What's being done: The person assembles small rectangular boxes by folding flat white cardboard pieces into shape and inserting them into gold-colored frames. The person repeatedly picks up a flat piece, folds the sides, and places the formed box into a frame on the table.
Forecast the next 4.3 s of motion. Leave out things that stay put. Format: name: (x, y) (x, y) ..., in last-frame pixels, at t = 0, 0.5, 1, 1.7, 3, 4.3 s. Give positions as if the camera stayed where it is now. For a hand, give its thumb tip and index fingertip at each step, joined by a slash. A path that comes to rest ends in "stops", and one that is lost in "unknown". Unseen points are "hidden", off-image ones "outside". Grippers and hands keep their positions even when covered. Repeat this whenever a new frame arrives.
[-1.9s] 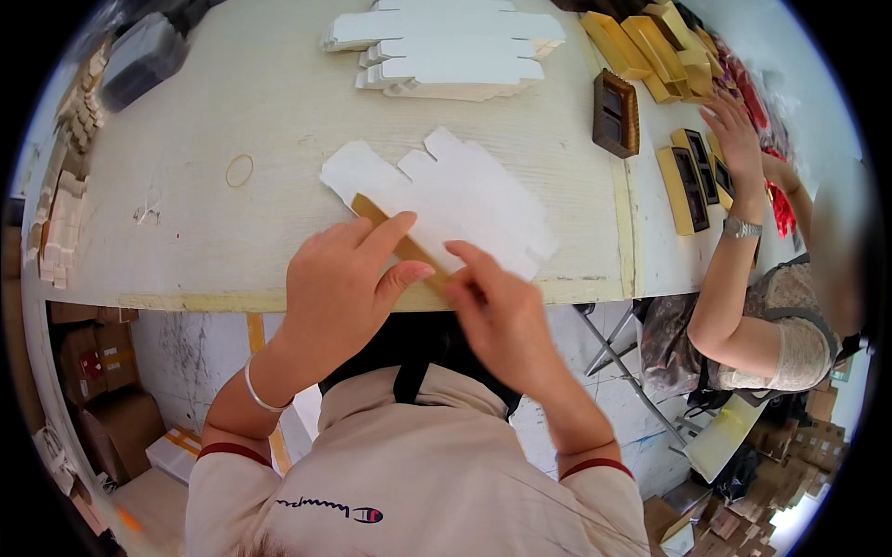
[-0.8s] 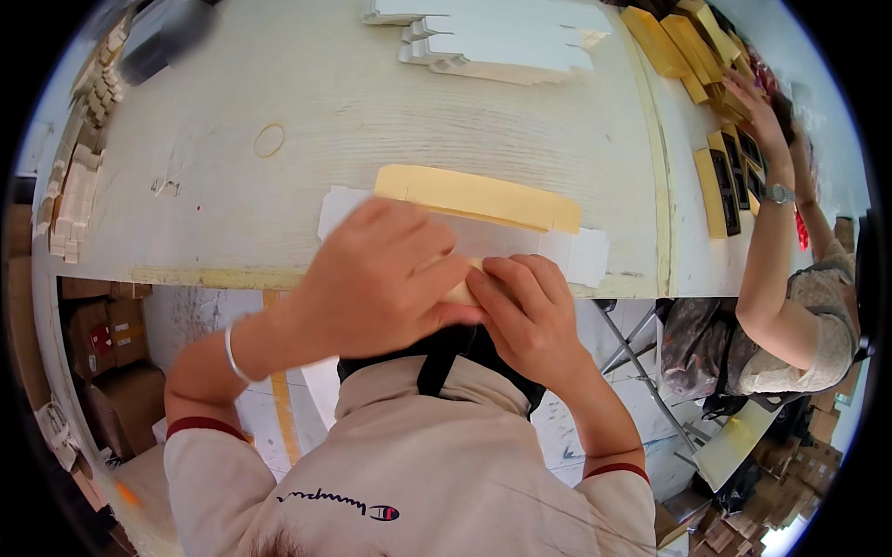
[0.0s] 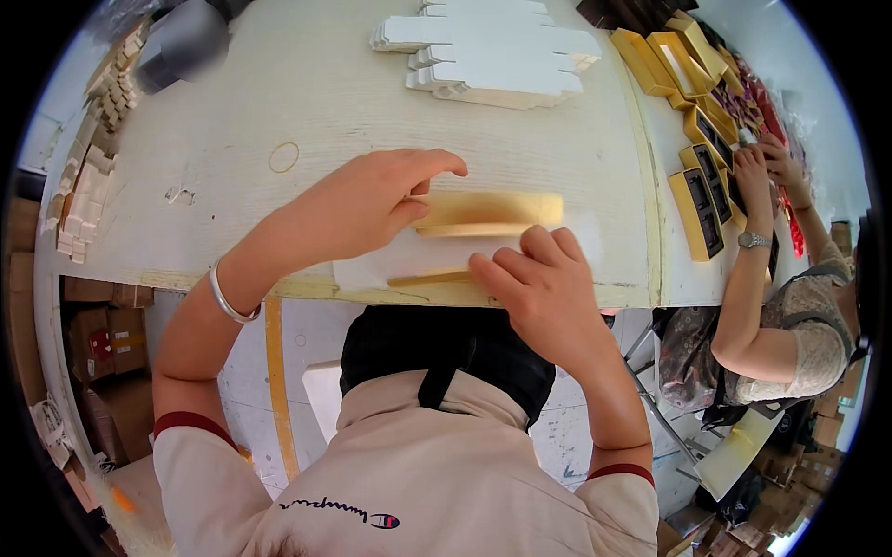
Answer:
white and gold cardboard box: (467, 251) (469, 227) (467, 229) (467, 234) (473, 212) (488, 213)
left hand: (416, 209)/(453, 181) (423, 292)/(449, 278) (446, 297)/(454, 281) (458, 289)/(460, 281) (462, 271)/(462, 249) (426, 287)/(453, 278)
right hand: (502, 284)/(490, 270) (469, 310)/(477, 300) (474, 293)/(481, 274) (501, 342)/(483, 307) (487, 279)/(490, 256) (489, 302)/(492, 287)

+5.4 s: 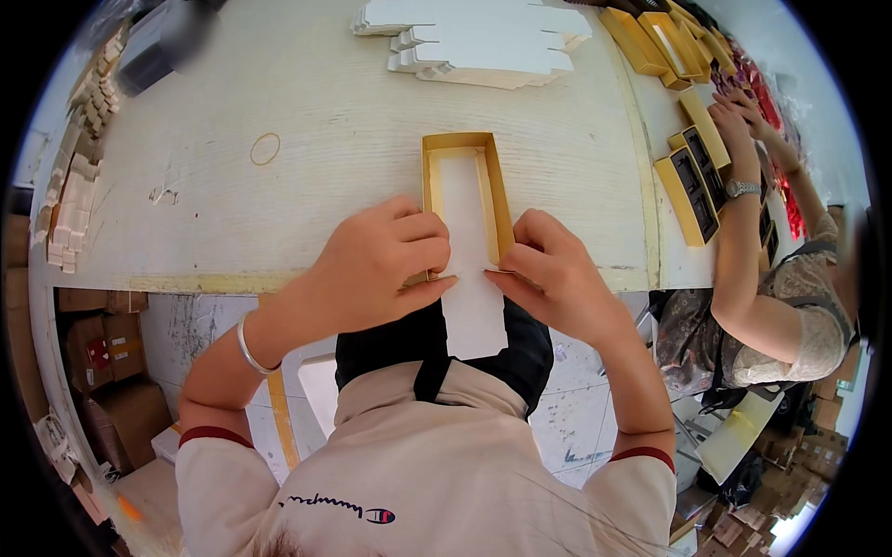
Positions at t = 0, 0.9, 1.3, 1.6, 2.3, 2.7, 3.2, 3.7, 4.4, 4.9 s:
white and gold cardboard box: (464, 216) (472, 203) (468, 201) (467, 201) (468, 201) (478, 203) (490, 213) (490, 213) (670, 42) (670, 42)
left hand: (438, 284)/(439, 265) (463, 273)/(461, 267) (460, 255)/(456, 243) (461, 261)/(461, 236) (460, 276)/(466, 261) (439, 282)/(449, 279) (463, 291)/(472, 274) (497, 296)/(509, 219) (465, 270)/(471, 218) (474, 270)/(468, 223)
right hand: (496, 280)/(510, 271) (503, 295)/(494, 276) (498, 289)/(486, 265) (495, 268)/(496, 254) (487, 281)/(484, 258) (500, 288)/(492, 278) (530, 228)/(553, 161) (525, 178)/(514, 154) (523, 78)/(516, 42) (537, 53)/(534, 48)

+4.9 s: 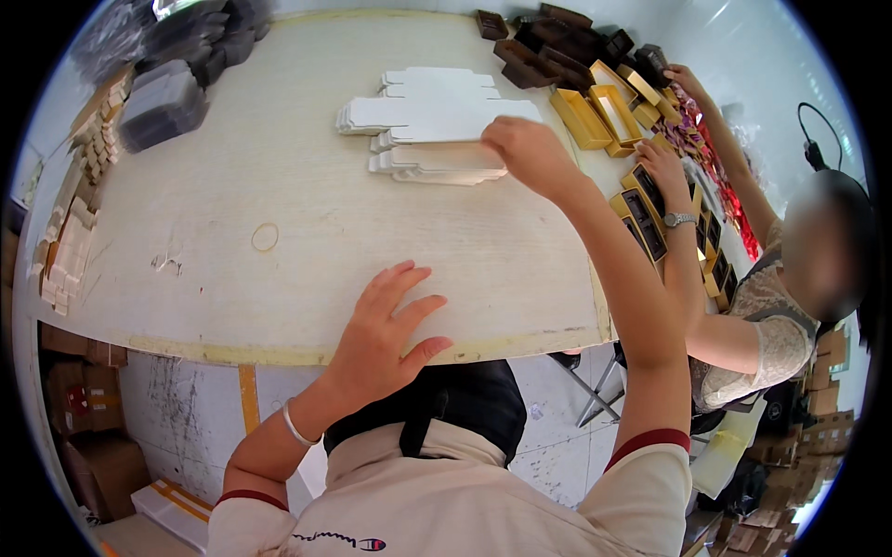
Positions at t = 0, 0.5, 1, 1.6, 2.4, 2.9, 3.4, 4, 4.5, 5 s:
white and gold cardboard box: (440, 109) (434, 283) (427, 293) (427, 283) (430, 318) (424, 317) (423, 313) (443, 315) (446, 310) (434, 303)
left hand: (446, 342)/(440, 304) (410, 357)/(419, 346) (409, 363)/(424, 342) (416, 320)/(415, 291) (410, 283)/(438, 269) (415, 287)/(444, 276) (401, 344)/(394, 326) (393, 389)/(415, 350) (437, 371)/(438, 362) (442, 369)/(445, 356)
right hand: (494, 146)/(491, 141) (479, 358)/(481, 346) (467, 359)/(461, 339) (456, 326)/(455, 318) (453, 355)/(447, 336) (448, 350)/(445, 341) (447, 322)/(449, 314) (465, 387)/(473, 365) (458, 372)/(453, 358) (466, 380)/(462, 368)

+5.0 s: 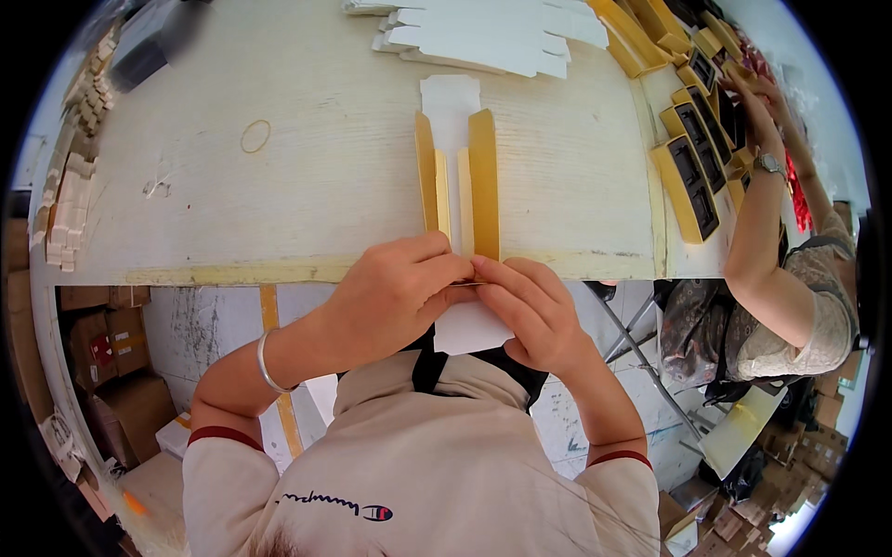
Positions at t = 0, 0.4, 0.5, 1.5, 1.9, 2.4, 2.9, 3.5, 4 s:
white and gold cardboard box: (457, 209) (453, 205) (454, 204) (468, 196) (494, 207) (455, 221) (470, 226) (471, 223) (462, 225)
left hand: (462, 291)/(467, 274) (456, 297)/(453, 269) (457, 288)/(455, 262) (438, 284)/(435, 279) (395, 255)/(421, 251) (413, 293)/(429, 247) (422, 302)/(442, 254) (426, 298)/(443, 252) (427, 305)/(432, 273)
right hand: (491, 305)/(487, 291) (481, 285)/(479, 265) (481, 280)/(482, 259) (486, 292)/(481, 283) (530, 257)/(520, 226) (538, 279)/(499, 236) (498, 168)/(488, 152) (521, 158)/(489, 136) (514, 299)/(495, 275)

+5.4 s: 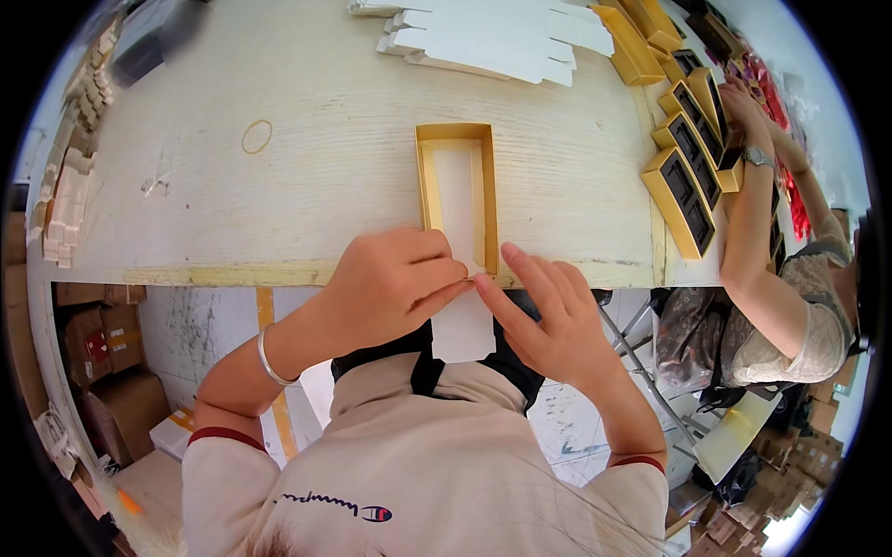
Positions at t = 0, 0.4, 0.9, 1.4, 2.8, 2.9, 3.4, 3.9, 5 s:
white and gold cardboard box: (457, 202) (459, 202) (458, 196) (457, 192) (468, 188) (470, 189) (474, 193) (702, 42) (649, 8)
left hand: (458, 285)/(448, 281) (465, 297)/(454, 275) (451, 279)/(458, 231) (441, 281)/(437, 266) (437, 265)/(433, 258) (441, 261)/(433, 256) (437, 261)/(452, 226) (459, 288)/(460, 241) (419, 137)/(418, 109)
right hand: (513, 296)/(484, 266) (490, 300)/(481, 278) (476, 266)/(487, 253) (475, 285)/(468, 253) (477, 280)/(470, 265) (484, 282)/(480, 251) (484, 264)/(496, 264) (704, 61)/(710, 65) (535, 98)/(554, 79)

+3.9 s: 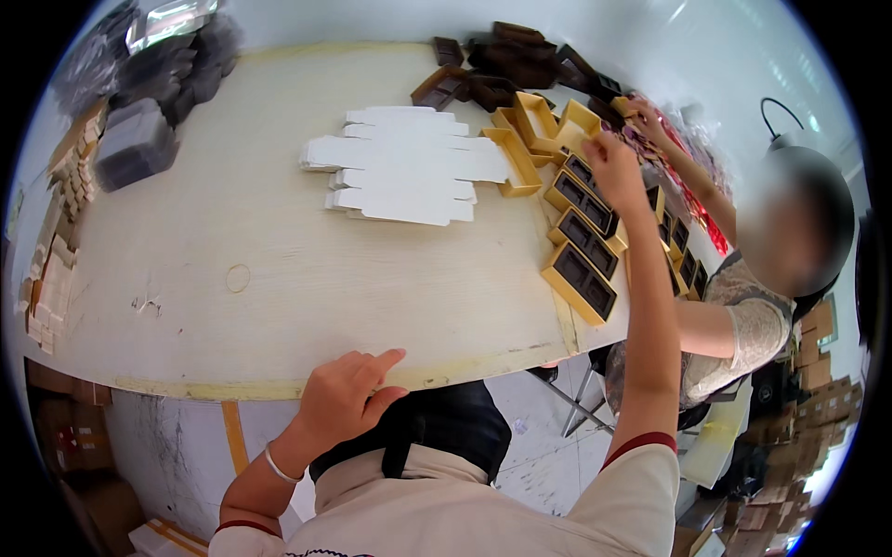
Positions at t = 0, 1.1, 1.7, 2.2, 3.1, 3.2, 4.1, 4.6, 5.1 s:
white and gold cardboard box: (576, 131) (526, 120) (526, 120) (526, 120) hidden hidden hidden hidden hidden
white and gold cardboard box: (407, 160) (399, 167) (409, 153) (401, 322) (398, 324) (390, 324) (398, 342) (398, 342) (396, 333)
left hand: (403, 389)/(397, 354) (355, 282)/(353, 260) (375, 197)/(388, 180) (374, 391)/(385, 374) (389, 370)/(382, 352) (386, 377)/(374, 350) (377, 323)/(390, 316) (385, 330)/(398, 316) (357, 341)/(383, 326)
right hand: (578, 149)/(584, 149) (439, 230)/(451, 211) (469, 199)/(467, 190) (460, 378)/(455, 367) (433, 376)/(424, 359) (409, 405)/(394, 357) (413, 383)/(410, 366) (402, 359)/(403, 350) (414, 379)/(412, 363)

